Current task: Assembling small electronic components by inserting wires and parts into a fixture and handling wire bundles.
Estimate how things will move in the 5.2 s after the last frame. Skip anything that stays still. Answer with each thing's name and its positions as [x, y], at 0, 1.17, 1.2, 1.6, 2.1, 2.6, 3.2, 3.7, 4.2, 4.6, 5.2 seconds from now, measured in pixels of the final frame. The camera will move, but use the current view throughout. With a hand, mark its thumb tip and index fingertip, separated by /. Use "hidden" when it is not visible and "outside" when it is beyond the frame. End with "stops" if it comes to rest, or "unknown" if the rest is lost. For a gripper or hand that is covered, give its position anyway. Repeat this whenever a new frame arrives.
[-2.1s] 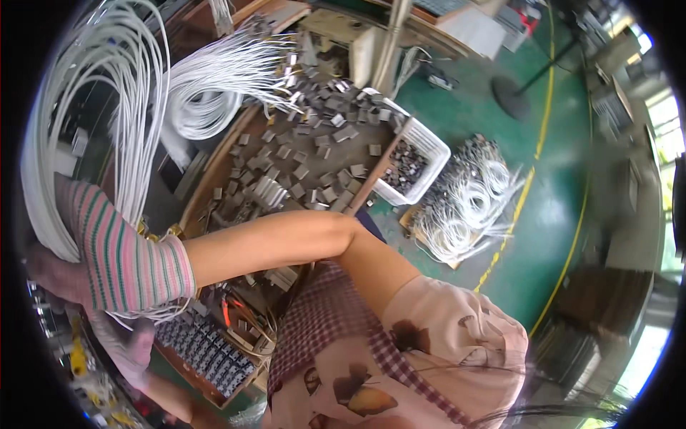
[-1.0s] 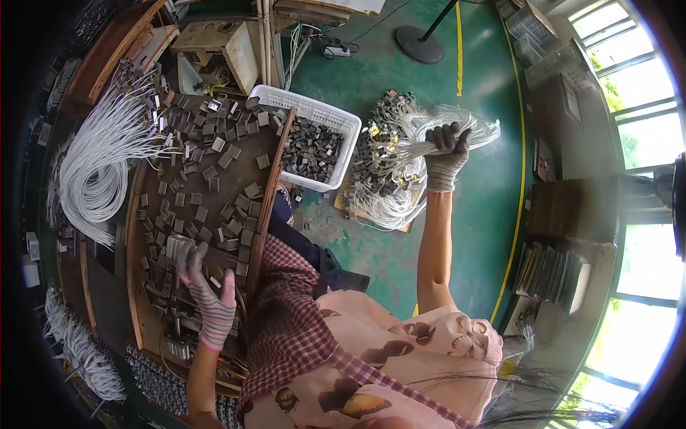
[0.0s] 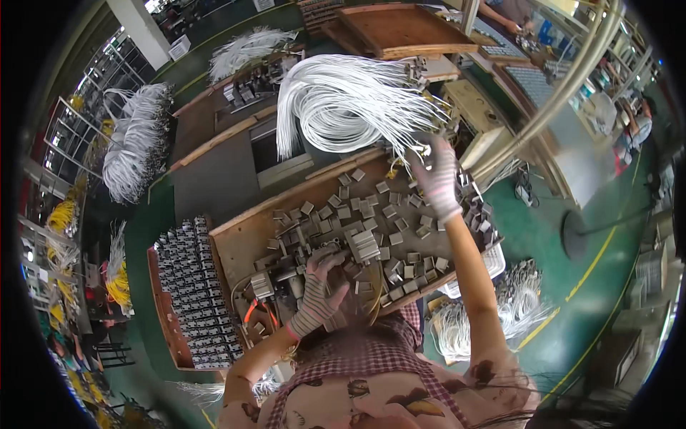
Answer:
looped white wire bundle with brass terminals: [343, 107] [340, 115] [341, 116] [334, 139] [334, 138] [338, 140] [354, 150] stops
left hand: [349, 286]/[340, 259] [342, 138]/[347, 135] [342, 140]/[347, 136] [334, 160]/[336, 154] [337, 156]/[341, 151] [356, 177]/[347, 169] [386, 206]/[365, 195] [394, 216]/[387, 207] [395, 231]/[391, 213] [394, 226]/[394, 214] [370, 235]/[375, 232]
right hand: [412, 153]/[417, 136] [360, 194]/[373, 180] [362, 193]/[374, 178] [406, 166]/[408, 156] [407, 151]/[414, 141] [418, 208]/[415, 187] [408, 238]/[403, 230] [399, 270]/[405, 247] [407, 268]/[417, 252] [403, 263]/[411, 247] [392, 282]/[407, 265]

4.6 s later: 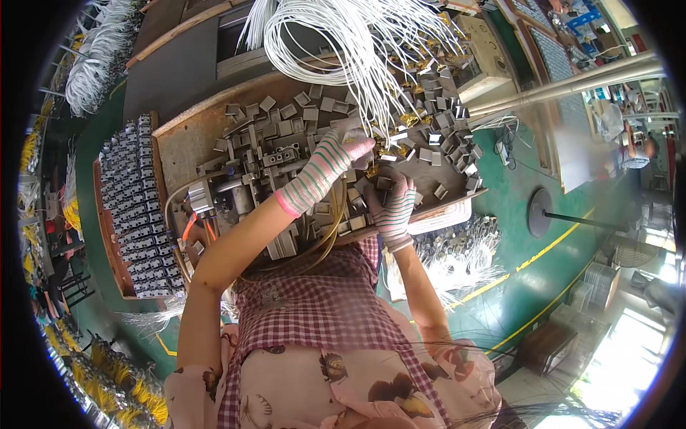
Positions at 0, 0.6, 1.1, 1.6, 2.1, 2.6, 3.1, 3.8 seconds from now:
white wire with brass terminal: hidden [339, 120] [332, 120] [323, 117] [324, 97] hidden hidden [290, 126]
small gray switch housing: hidden hidden hidden hidden hidden hidden [123, 215] [93, 224]
left hand: [371, 140]/[372, 125] [339, 146]/[345, 142] [324, 158]/[341, 157] [320, 165]/[328, 159] [316, 157]/[323, 145] [124, 240]/[121, 230] [117, 207]/[118, 211] [87, 235]/[88, 217]
right hand: [370, 187]/[383, 170] [354, 209]/[378, 192] [320, 235]/[340, 203] [316, 221]/[335, 190] [312, 211]/[328, 179] [392, 181]/[385, 178] [370, 199]/[371, 188] [268, 232]/[266, 198]

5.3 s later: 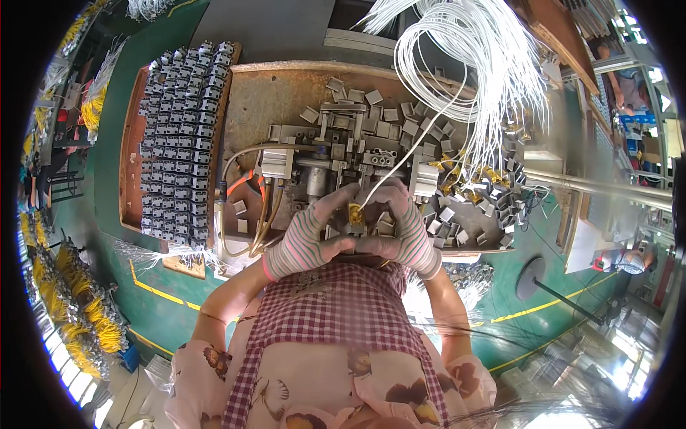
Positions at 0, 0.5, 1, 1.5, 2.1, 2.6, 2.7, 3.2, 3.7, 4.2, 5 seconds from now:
white wire with brass terminal: [416, 145] [417, 125] [418, 134] [411, 131] [325, 60] [351, 81] stops
white wire with brass terminal: hidden hidden hidden hidden hidden hidden hidden [434, 148] [417, 135] [415, 132] [415, 123]
small gray switch housing: [346, 220] [350, 194] [349, 192] [350, 191] [311, 153] [272, 115] stops
small gray switch housing: hidden hidden hidden hidden hidden [144, 128] [154, 111] [181, 133] [345, 206] [347, 214] [349, 189]
left hand: [356, 245]/[348, 183] [343, 208]/[339, 175] [330, 205]/[348, 186] [328, 199]/[341, 178] [246, 80]/[248, 64] [146, 115]/[143, 116] [150, 108]/[148, 108] [174, 148]/[186, 116] [347, 231]/[351, 165] [350, 235]/[348, 187] [333, 205]/[348, 186]
right hand: [354, 247]/[364, 199] [353, 219]/[354, 175] [350, 200]/[359, 164] [402, 199]/[409, 173] [440, 223]/[442, 210] [441, 231]/[451, 223] [418, 234]/[427, 225] [399, 215]/[399, 192] [346, 217]/[359, 186] [347, 234]/[350, 190] [349, 198]/[367, 158]

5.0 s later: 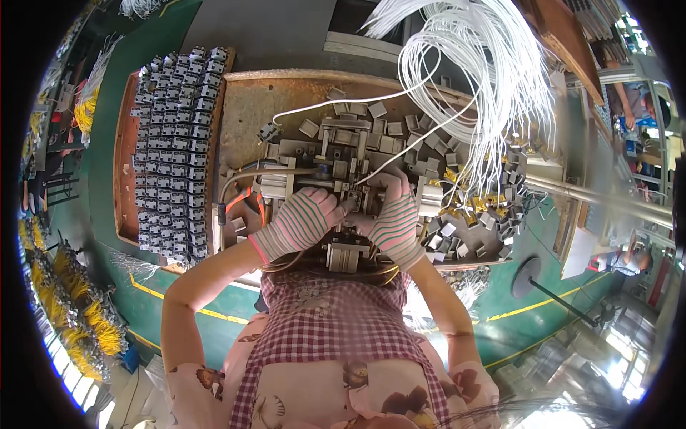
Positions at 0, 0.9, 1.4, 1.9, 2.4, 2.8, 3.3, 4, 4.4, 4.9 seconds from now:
white wire with brass terminal: [420, 139] [411, 126] [379, 44] stops
white wire with brass terminal: hidden hidden hidden hidden hidden [416, 159] [414, 152] [418, 130] [415, 137] [397, 116]
small gray switch housing: [349, 204] [342, 161] [326, 40] stops
small gray switch housing: hidden hidden [142, 117] [127, 122] [318, 216] [350, 236] [345, 233] [349, 204] [348, 200] [324, 146]
left hand: [334, 221]/[349, 202] [340, 166]/[338, 156] [139, 106]/[139, 110] [114, 124]/[121, 114] [320, 250]/[320, 193] [354, 278]/[360, 202] [349, 262]/[349, 219] [333, 217]/[347, 198] [333, 217]/[347, 200] [327, 165]/[325, 150]
right hand: [350, 215]/[369, 175] [422, 269]/[425, 256] [406, 244]/[403, 225] [418, 255]/[426, 252] [395, 269]/[413, 253] [356, 253]/[366, 227] [349, 268]/[360, 222] [352, 215]/[359, 179] [489, 202]/[500, 196] [494, 202]/[501, 189]

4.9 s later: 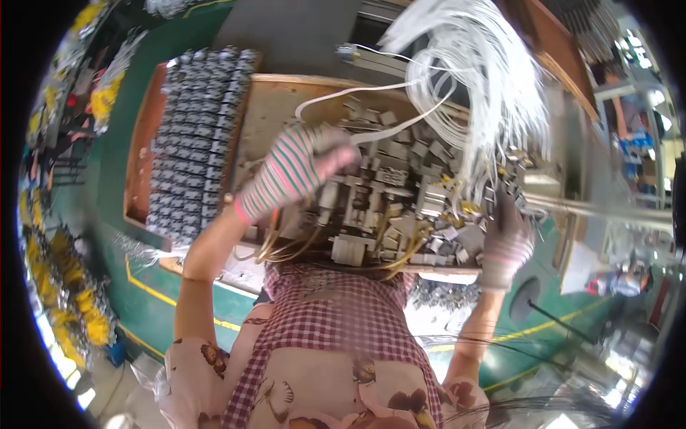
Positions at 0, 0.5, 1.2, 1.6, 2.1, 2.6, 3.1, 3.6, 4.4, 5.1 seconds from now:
white wire with brass terminal: [407, 122] [357, 106] stops
small gray switch housing: [341, 145] [281, 136] stops
small gray switch housing: hidden [161, 103] [162, 102] [351, 210] [356, 208] [355, 227] [360, 208] [358, 207] [371, 193] [300, 110]
left hand: [345, 157]/[343, 146] [160, 93]/[158, 91] [154, 103]/[160, 89] [350, 240]/[354, 173] [356, 240]/[364, 161] [356, 247]/[358, 190] [362, 217]/[355, 185] [342, 217]/[355, 204] [377, 197]/[380, 177] [173, 84]/[170, 87]
right hand: [495, 204]/[501, 191] [472, 204]/[479, 194] [438, 242]/[451, 225] [366, 222]/[375, 197] [368, 222]/[378, 199] [367, 226]/[372, 199] [359, 231]/[368, 187] [363, 214]/[372, 181] [489, 219]/[493, 211] [433, 253]/[438, 240]

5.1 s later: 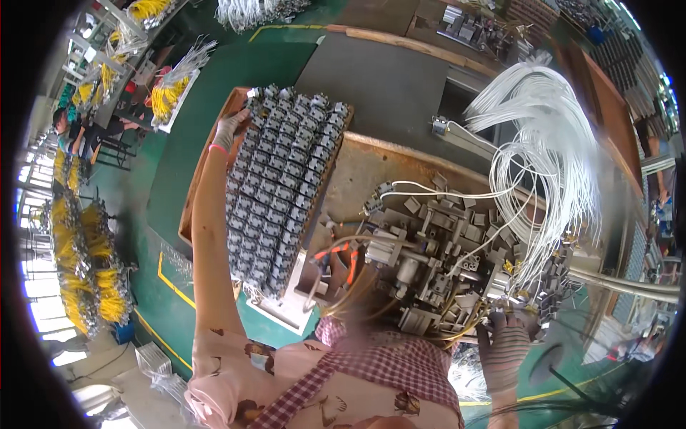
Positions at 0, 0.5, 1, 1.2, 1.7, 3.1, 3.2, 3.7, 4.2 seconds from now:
white wire with brass terminal: hidden [520, 240] [502, 252] [491, 240] [490, 244] [479, 217] stops
small gray switch housing: [248, 110] [216, 123] [412, 284] [417, 289] [416, 294] [417, 270] [417, 272] [414, 269] [430, 260]
left hand: [250, 108]/[245, 110] [214, 115]/[217, 112] [421, 324]/[431, 262] [425, 330]/[442, 266] [423, 334]/[437, 275] [411, 284]/[427, 272] [410, 285]/[426, 273] [414, 284]/[428, 270] [461, 286]/[455, 275]
right hand: [485, 330]/[492, 320] [468, 317]/[467, 312] [451, 330]/[462, 304] [433, 312]/[450, 293] [429, 321]/[449, 299] [425, 287]/[444, 255] [425, 287]/[447, 256] [489, 296]/[512, 287] [523, 290]/[528, 284]

